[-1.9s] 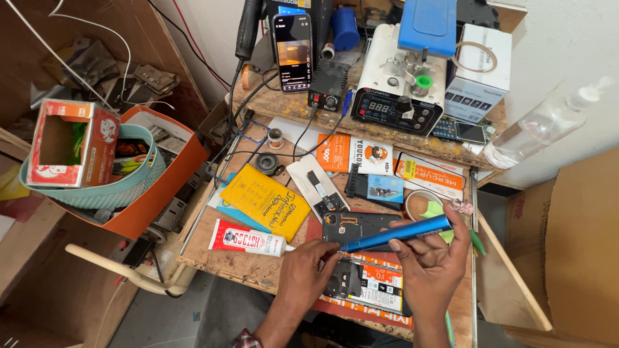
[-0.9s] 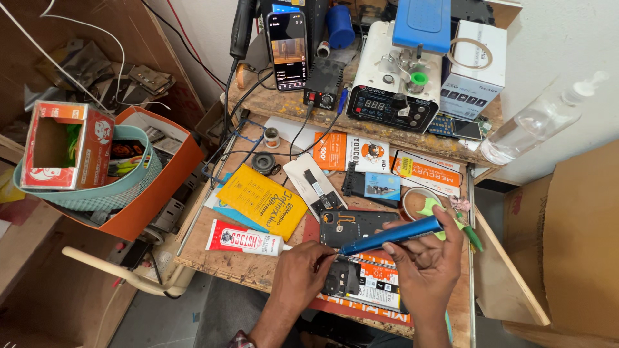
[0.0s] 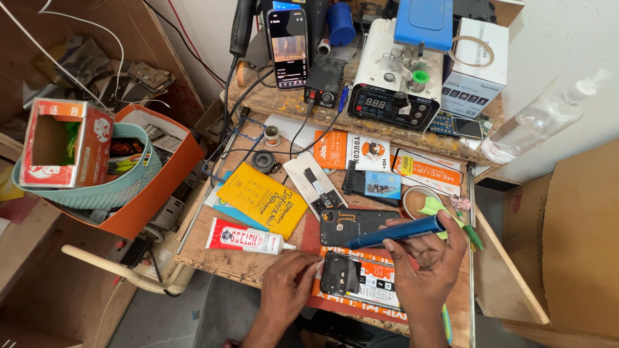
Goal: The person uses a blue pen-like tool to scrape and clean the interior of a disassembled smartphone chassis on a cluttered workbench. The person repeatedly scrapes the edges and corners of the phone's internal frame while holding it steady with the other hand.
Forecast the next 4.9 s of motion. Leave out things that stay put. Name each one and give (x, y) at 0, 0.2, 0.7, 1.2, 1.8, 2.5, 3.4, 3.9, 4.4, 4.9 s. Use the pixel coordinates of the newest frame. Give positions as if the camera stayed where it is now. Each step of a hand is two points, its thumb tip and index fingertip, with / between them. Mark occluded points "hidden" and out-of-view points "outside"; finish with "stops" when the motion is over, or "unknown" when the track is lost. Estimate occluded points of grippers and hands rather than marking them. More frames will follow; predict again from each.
blue pen-like screwdriver tool: (397, 232) (395, 232) (374, 234) (363, 237) (348, 238) (352, 240) (363, 247) stops
left hand: (318, 262)/(317, 257) (327, 272)/(324, 267) (330, 280)/(326, 279) (329, 280)/(324, 280) (329, 281)/(324, 280) (329, 279)/(325, 276) (324, 273)/(322, 265) (325, 274)/(323, 268) (327, 278)/(321, 275) (331, 288)/(322, 261)
right hand: (388, 241)/(437, 212) (387, 240)/(435, 212) (368, 241)/(405, 210) (359, 244)/(387, 214) (344, 243)/(366, 215) (349, 247)/(374, 216) (359, 256)/(400, 218) (359, 254)/(399, 216) (355, 257)/(389, 216) (358, 255)/(395, 217)

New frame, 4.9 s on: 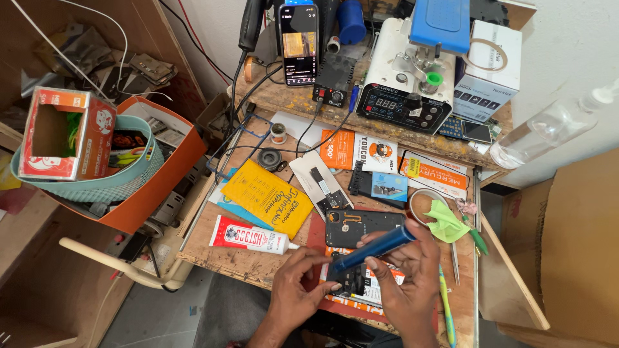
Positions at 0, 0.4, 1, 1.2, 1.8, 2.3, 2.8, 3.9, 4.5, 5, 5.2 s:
blue pen-like screwdriver tool: (372, 249) (376, 241) (357, 247) (357, 246) (372, 243) (422, 222) (421, 224) (375, 242) (366, 249) (368, 248) (391, 242)
left hand: (337, 289)/(329, 261) (342, 304)/(326, 239) (337, 304)/(329, 245) (337, 303)/(330, 245) (339, 300)/(333, 251) (337, 301)/(334, 267) (340, 297)/(332, 266) (328, 274)/(322, 270) (328, 276)/(320, 275) (337, 290)/(325, 263) (334, 308)/(327, 252)
right hand: (369, 257)/(408, 219) (371, 248)/(408, 215) (352, 257)/(375, 229) (351, 256)/(374, 227) (368, 250)/(403, 220) (417, 226)/(472, 215) (414, 226)/(468, 213) (373, 247)/(418, 212) (363, 258)/(398, 219) (367, 256)/(404, 218) (387, 249)/(433, 216)

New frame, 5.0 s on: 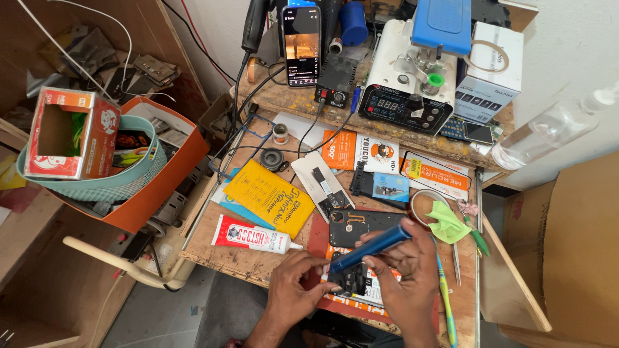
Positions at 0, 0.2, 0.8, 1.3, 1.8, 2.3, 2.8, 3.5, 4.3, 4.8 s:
blue pen-like screwdriver tool: (370, 248) (392, 243) (369, 248) (354, 258) (350, 259) (377, 250) (423, 225) (380, 241) (378, 242) (374, 244)
left hand: (339, 291)/(327, 264) (336, 308)/(328, 252) (335, 307)/(330, 256) (336, 305)/(331, 255) (336, 304)/(333, 255) (338, 305)/(335, 262) (336, 303)/(338, 273) (327, 278)/(324, 257) (319, 266)/(318, 260) (320, 267)/(317, 264)
right hand: (369, 256)/(406, 219) (388, 250)/(435, 217) (364, 257)/(394, 220) (350, 268)/(367, 237) (345, 270)/(361, 239) (376, 257)/(401, 258) (418, 227)/(466, 218) (383, 242)/(428, 209) (378, 243)/(422, 209) (371, 249)/(410, 213)

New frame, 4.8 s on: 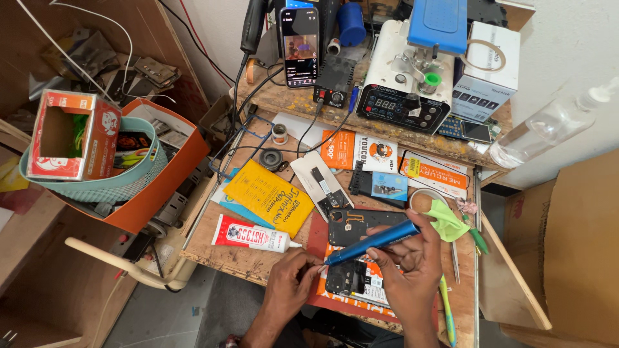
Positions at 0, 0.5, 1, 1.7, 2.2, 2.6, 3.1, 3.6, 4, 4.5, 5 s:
blue pen-like screwdriver tool: (373, 243) (374, 245) (376, 246) (380, 243) (357, 258) (351, 262) (341, 276) (343, 276) (373, 252) (366, 253) (372, 257)
left hand: (320, 266)/(317, 263) (320, 266)/(318, 263) (321, 266)/(319, 263) (310, 257)/(313, 250) (311, 258)/(316, 254) (314, 259)/(319, 255) (319, 266)/(323, 264) (319, 269)/(323, 264) (324, 274)/(320, 272) stops
right hand: (370, 248)/(409, 212) (372, 250)/(408, 215) (373, 250)/(412, 213) (376, 249)/(416, 212) (355, 264)/(379, 223) (346, 270)/(366, 231) (333, 288)/(338, 259) (347, 286)/(349, 251) (370, 262)/(409, 225) (362, 263)/(396, 227) (369, 265)/(409, 230)

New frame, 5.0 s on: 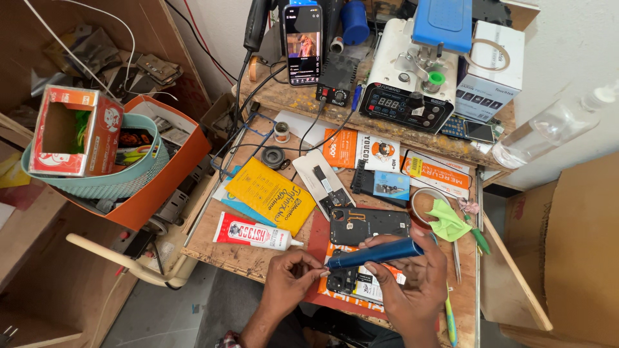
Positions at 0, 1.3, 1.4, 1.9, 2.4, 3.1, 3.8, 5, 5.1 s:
blue pen-like screwdriver tool: (374, 254) (365, 257) (363, 258) (361, 259) (363, 266) (380, 252) (382, 249) (393, 247) (392, 248)
left hand: (325, 272)/(320, 270) (326, 276)/(319, 272) (326, 277)/(319, 273) (331, 288)/(324, 271) (330, 304)/(338, 254) (332, 300)/(336, 249) (334, 302)/(327, 236) (332, 302)/(340, 271) (331, 301)/(340, 272)
right hand: (371, 262)/(411, 228) (360, 266)/(390, 230) (358, 267)/(385, 230) (357, 269)/(383, 231) (358, 274)/(378, 232) (374, 257)/(407, 221) (375, 255)/(409, 219) (386, 250)/(423, 216) (386, 251)/(420, 217)

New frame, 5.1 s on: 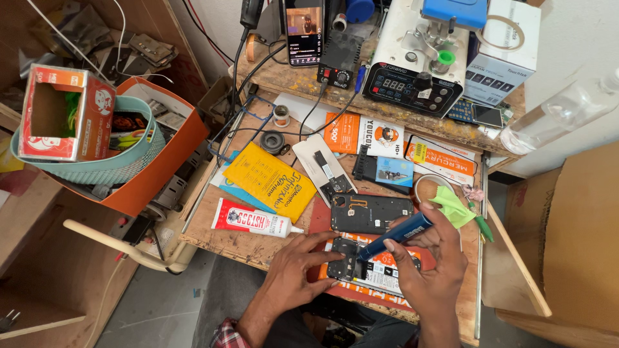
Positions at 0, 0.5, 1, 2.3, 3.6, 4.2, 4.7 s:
blue pen-like screwdriver tool: (395, 236) (387, 241) (381, 250) (454, 219) (460, 229) (468, 234) (458, 240)
left hand: (331, 288)/(340, 259) (332, 287)/(341, 258) (332, 286)/(341, 257) (337, 274)/(337, 248) (376, 245)/(375, 228) (383, 244)/(381, 239) (377, 251)/(378, 247)
right hand: (388, 239)/(424, 204) (380, 245)/(409, 208) (372, 260)/(392, 225) (450, 221)/(509, 202) (462, 228)/(530, 210) (466, 233)/(532, 213) (452, 247)/(510, 215)

